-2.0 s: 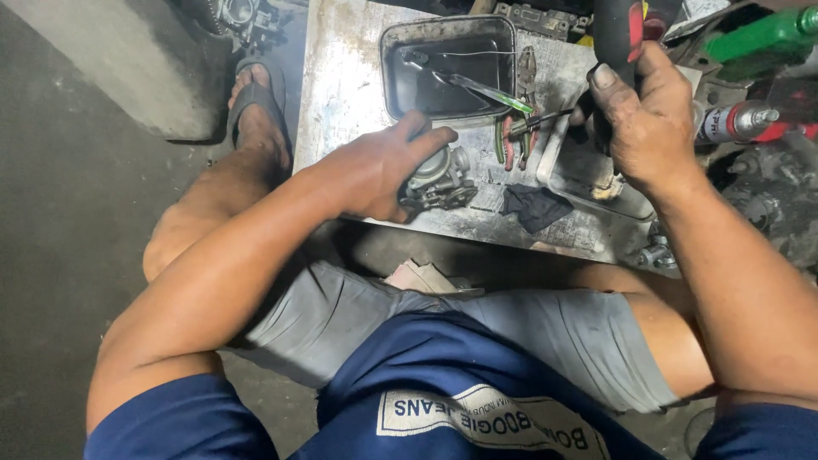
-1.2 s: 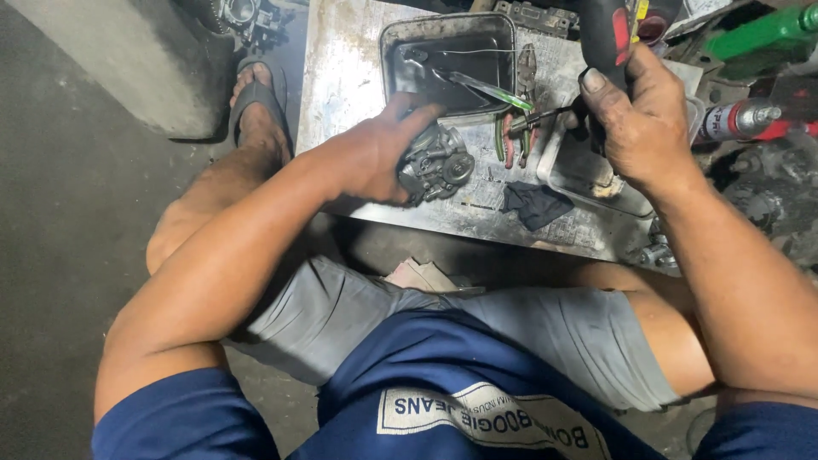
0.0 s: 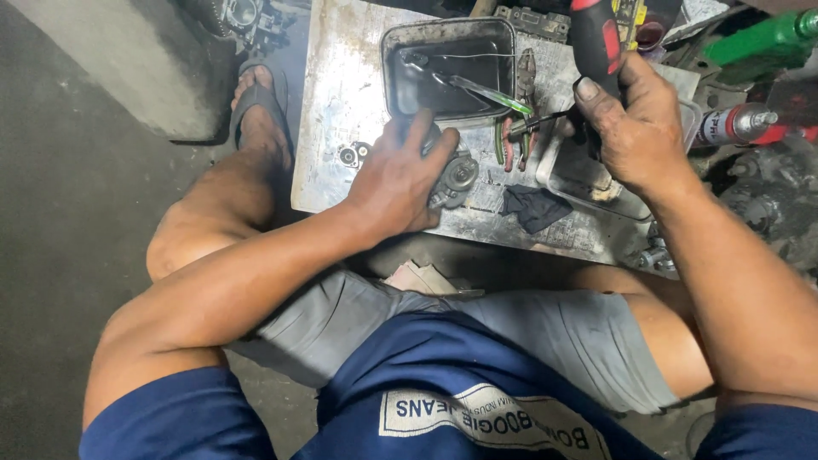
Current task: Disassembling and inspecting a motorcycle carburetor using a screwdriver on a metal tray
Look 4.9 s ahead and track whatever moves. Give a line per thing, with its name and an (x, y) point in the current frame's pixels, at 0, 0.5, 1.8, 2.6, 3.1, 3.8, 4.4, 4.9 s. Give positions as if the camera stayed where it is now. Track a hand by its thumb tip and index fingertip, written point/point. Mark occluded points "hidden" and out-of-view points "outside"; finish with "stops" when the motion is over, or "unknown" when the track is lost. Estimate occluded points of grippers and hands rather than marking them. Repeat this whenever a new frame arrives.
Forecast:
silver metal carburetor: (450, 172) (458, 169) (467, 166) (464, 164) (459, 158) (464, 156) (458, 167) (450, 171)
black and red handled screwdriver: (597, 57) (522, 115) (521, 102) (513, 105) (501, 111) (506, 108) (619, 37) (633, 39)
left hand: (427, 213)/(451, 130) (458, 205)/(447, 133) (465, 186)/(439, 161) (463, 183)/(437, 154) (448, 183)/(431, 147) (447, 177)/(435, 136) (440, 190)/(435, 139) (426, 194)/(439, 142)
right hand: (585, 94)/(579, 63) (512, 161)/(518, 141) (508, 141)/(512, 141) (507, 144)/(505, 136) (499, 148)/(502, 137) (492, 153)/(497, 147) (619, 63)/(584, 65) (620, 71)/(597, 62)

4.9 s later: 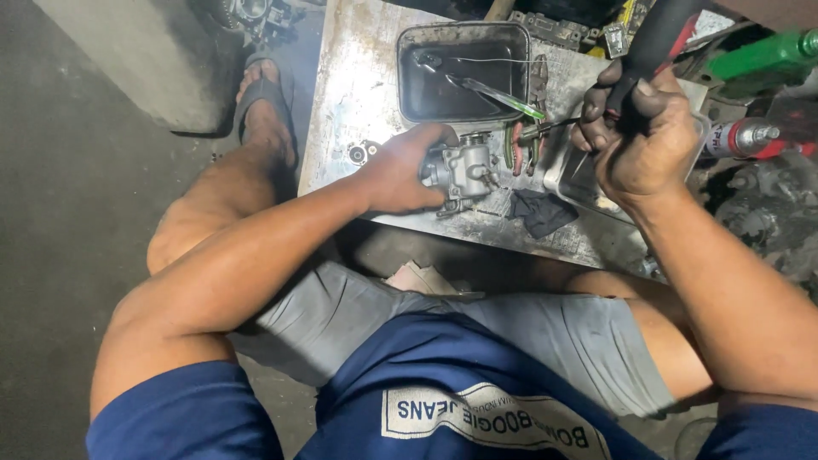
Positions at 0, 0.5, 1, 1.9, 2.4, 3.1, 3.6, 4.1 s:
black and red handled screwdriver: (652, 51) (642, 61) (620, 67) (469, 111) (452, 110) (453, 102) (462, 117) (462, 118)
steel screwdriver shaft: hidden hidden hidden (548, 119) (562, 99) (592, 84) (618, 71) (616, 72)
left hand: (434, 194)/(450, 143) (427, 189)/(451, 136) (429, 171)/(465, 107) (457, 143)/(466, 92) (447, 128)/(444, 97) (445, 125)/(446, 89) (452, 143)/(456, 102) (456, 146)/(460, 99)
right hand: (637, 82)/(615, 72) (635, 95)/(610, 80) (611, 94)/(588, 77) (562, 140)/(557, 110) (594, 111)/(588, 79) (579, 97)/(587, 77) (600, 91)/(611, 67) (592, 91)/(605, 63)

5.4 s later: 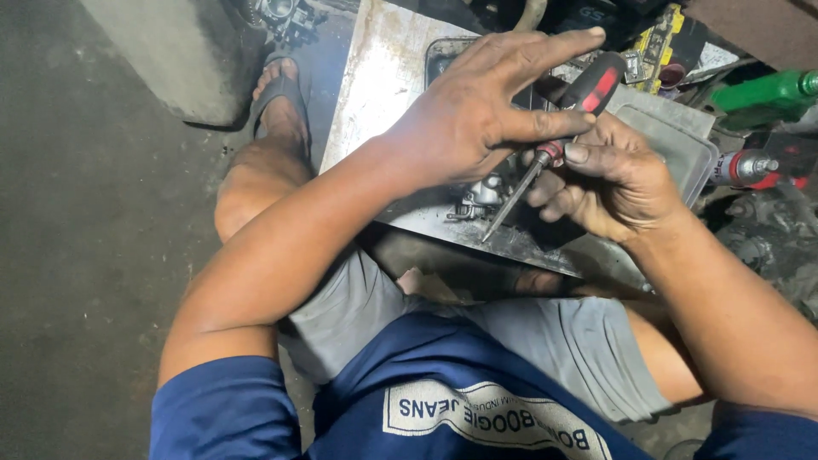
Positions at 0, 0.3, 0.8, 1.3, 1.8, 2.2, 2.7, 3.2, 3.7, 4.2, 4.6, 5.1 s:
silver metal carburetor: (481, 197) (481, 197) (481, 197) (482, 183) (479, 183) (477, 184) (476, 185) (483, 182) (484, 185) (490, 177) (494, 176) (483, 175)
black and red handled screwdriver: (583, 100) (618, 78) (639, 71) (572, 123) (564, 129) (550, 139) (534, 142) (541, 120) (532, 125) (536, 125) (530, 119) (532, 104)
steel screwdriver shaft: (511, 203) (513, 167) (521, 133) (494, 149) (485, 153) (483, 154) (481, 154) hidden hidden hidden hidden hidden
left hand: (526, 137)/(590, 128) (549, 135)/(599, 102) (434, 141)/(461, 126) (461, 159)/(470, 146) (468, 161)/(472, 150) (467, 162)/(472, 150) (465, 160)/(469, 153) (455, 163)/(469, 154) (452, 168)/(471, 153) (481, 213)/(478, 133) (483, 205)/(477, 136) (485, 203)/(472, 132)
right hand: (577, 154)/(540, 141) (583, 131)/(566, 107) (571, 126)/(594, 84) (526, 151)/(543, 117) (518, 158)/(535, 130) (518, 171)/(524, 135) (512, 174)/(520, 130) (530, 157)/(552, 78) (520, 152)/(578, 74) (524, 148)/(554, 84) (516, 140)/(531, 81) (533, 99)/(508, 98)

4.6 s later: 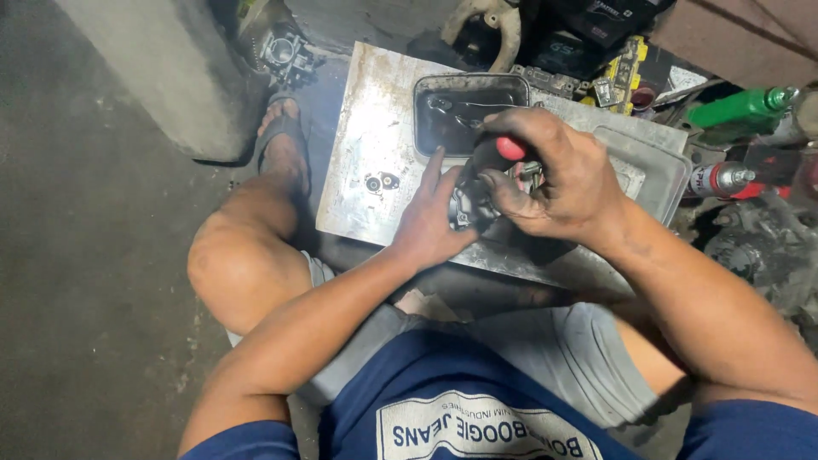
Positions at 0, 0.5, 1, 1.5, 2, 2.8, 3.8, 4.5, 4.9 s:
black and red handled screwdriver: (498, 153) (498, 141) (508, 152) (519, 154) (507, 157) hidden (486, 168) (486, 156) (490, 153)
left hand: (470, 231)/(461, 167) (473, 229)/(456, 164) (472, 234)/(455, 168) (478, 232)/(456, 179) (477, 230)/(460, 174) (470, 232)/(457, 184) (468, 233)/(454, 182) (470, 229)/(458, 167) (471, 231)/(460, 168)
right hand: (488, 172)/(496, 120) (496, 138)/(477, 136) (492, 146)/(478, 152) (504, 146)/(487, 154) (515, 131)/(485, 148) (487, 157)/(471, 165) (477, 183)/(468, 149) (496, 172)/(476, 124) (497, 171)/(484, 121)

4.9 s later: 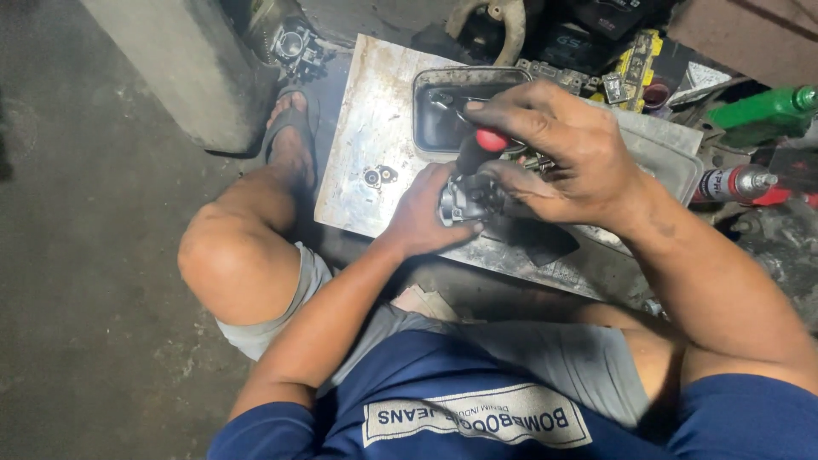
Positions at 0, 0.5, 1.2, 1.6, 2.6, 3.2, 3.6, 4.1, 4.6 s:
black and red handled screwdriver: (484, 146) (485, 152) (483, 165) (476, 169) (482, 156) (482, 151) (481, 158) (480, 159) (484, 146)
left hand: (473, 229)/(464, 164) (466, 207)/(462, 161) stops
right hand: (493, 164)/(478, 113) (499, 170)/(476, 118) (485, 178)/(469, 140) (478, 190)/(464, 143) (499, 174)/(475, 122) (496, 169)/(475, 121) (488, 174)/(471, 128) (485, 174)/(474, 130) (487, 168)/(474, 114)

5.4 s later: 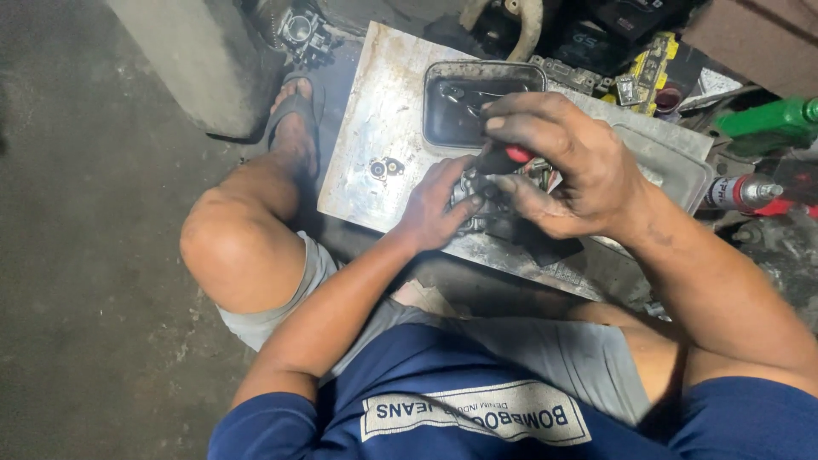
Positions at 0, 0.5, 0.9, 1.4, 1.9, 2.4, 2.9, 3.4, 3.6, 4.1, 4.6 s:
black and red handled screwdriver: (506, 156) (503, 162) (501, 152) (496, 157) (502, 158) (502, 159) (505, 151) (502, 153) (503, 157) (516, 148) (518, 142)
right hand: (508, 177)/(499, 125) (497, 188)/(492, 138) (507, 176)/(501, 122) (496, 184)/(495, 128) (486, 185)/(498, 127) (498, 175)/(494, 132) (508, 165)/(501, 111) (512, 168)/(498, 123) (525, 175)/(498, 131) (538, 163)/(518, 115) (531, 161)/(529, 96)

